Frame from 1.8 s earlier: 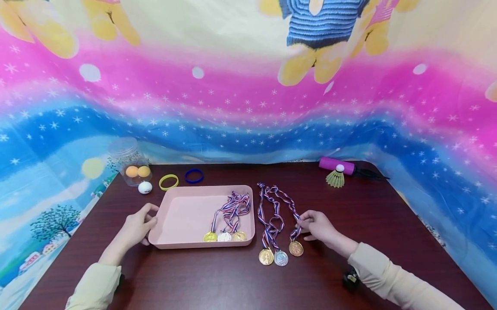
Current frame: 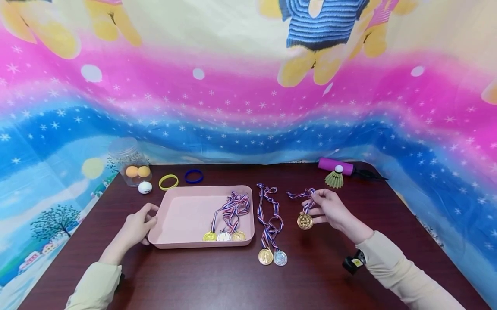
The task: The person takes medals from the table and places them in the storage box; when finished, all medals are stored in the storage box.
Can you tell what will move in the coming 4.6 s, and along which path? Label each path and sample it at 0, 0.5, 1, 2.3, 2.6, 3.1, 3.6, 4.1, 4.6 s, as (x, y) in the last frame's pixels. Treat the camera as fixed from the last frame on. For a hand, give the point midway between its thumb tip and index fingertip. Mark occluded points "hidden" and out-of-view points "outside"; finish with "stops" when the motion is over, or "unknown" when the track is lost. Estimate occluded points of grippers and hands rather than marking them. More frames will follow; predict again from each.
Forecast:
bronze medal with striped ribbon: (304, 221) (295, 204) (252, 188) (217, 212) (214, 216) (211, 226) (208, 230) (201, 234) (197, 236)
right hand: (307, 195) (297, 175) (254, 156) (221, 185) (220, 191) (219, 202) (216, 206) (210, 212) (209, 212)

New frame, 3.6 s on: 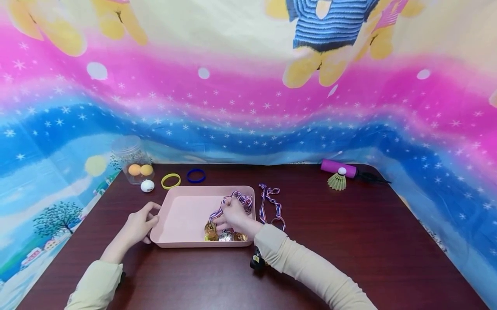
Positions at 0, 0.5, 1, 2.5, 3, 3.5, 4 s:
bronze medal with striped ribbon: (210, 230) (203, 234) (199, 236) stops
right hand: (219, 206) (212, 212) (211, 212) (220, 214) (248, 214) (275, 233) (272, 240)

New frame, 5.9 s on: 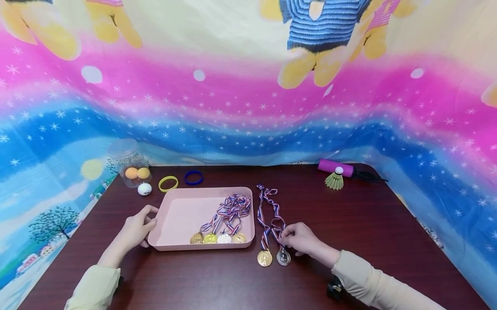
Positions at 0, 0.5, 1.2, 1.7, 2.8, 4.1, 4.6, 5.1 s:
silver medal with striped ribbon: (283, 257) (287, 254) (291, 257) (290, 254) (290, 211) (224, 178) (206, 171) (202, 177)
right hand: (276, 241) (279, 238) (282, 241) (281, 237) (284, 194) (217, 160) (201, 153) (199, 160)

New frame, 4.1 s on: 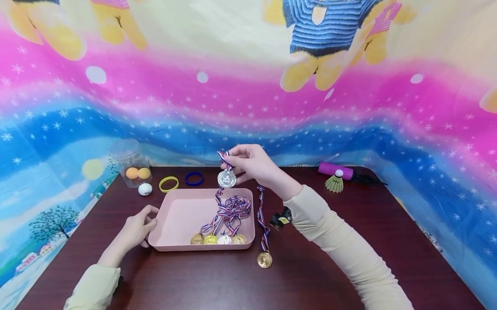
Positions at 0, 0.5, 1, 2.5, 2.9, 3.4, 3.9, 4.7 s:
silver medal with striped ribbon: (227, 179) (208, 171) (204, 177) (199, 234) (193, 236) (185, 240) stops
right hand: (219, 161) (204, 154) (201, 161) (199, 218) (195, 222) (189, 226) (186, 227) (182, 231)

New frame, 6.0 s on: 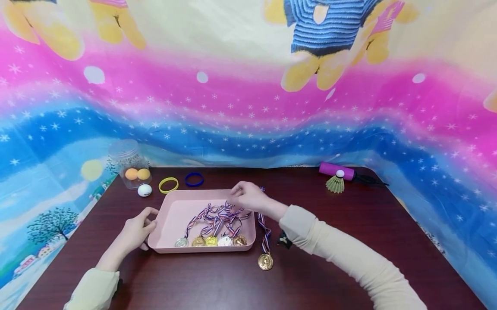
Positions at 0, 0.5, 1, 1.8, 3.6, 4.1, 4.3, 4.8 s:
gold medal with striped ribbon: (266, 262) (266, 262) (266, 262) (265, 262) (271, 253) (274, 248) (277, 246) (280, 229)
right hand: (225, 199) (261, 211) (268, 230) (263, 237) (267, 228) (270, 224) (272, 221) (275, 206)

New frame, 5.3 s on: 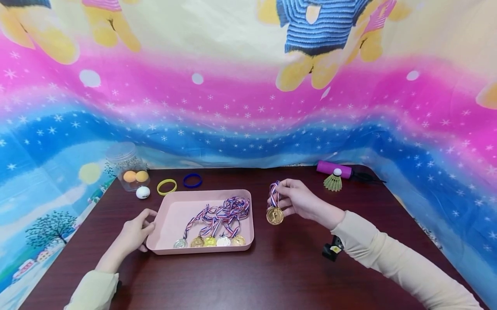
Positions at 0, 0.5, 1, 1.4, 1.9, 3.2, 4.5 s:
gold medal with striped ribbon: (275, 215) (261, 205) (229, 199) (224, 202) (212, 208) (183, 199) (183, 224)
right hand: (272, 189) (256, 176) (224, 167) (218, 170) (205, 176) (183, 171) (189, 201)

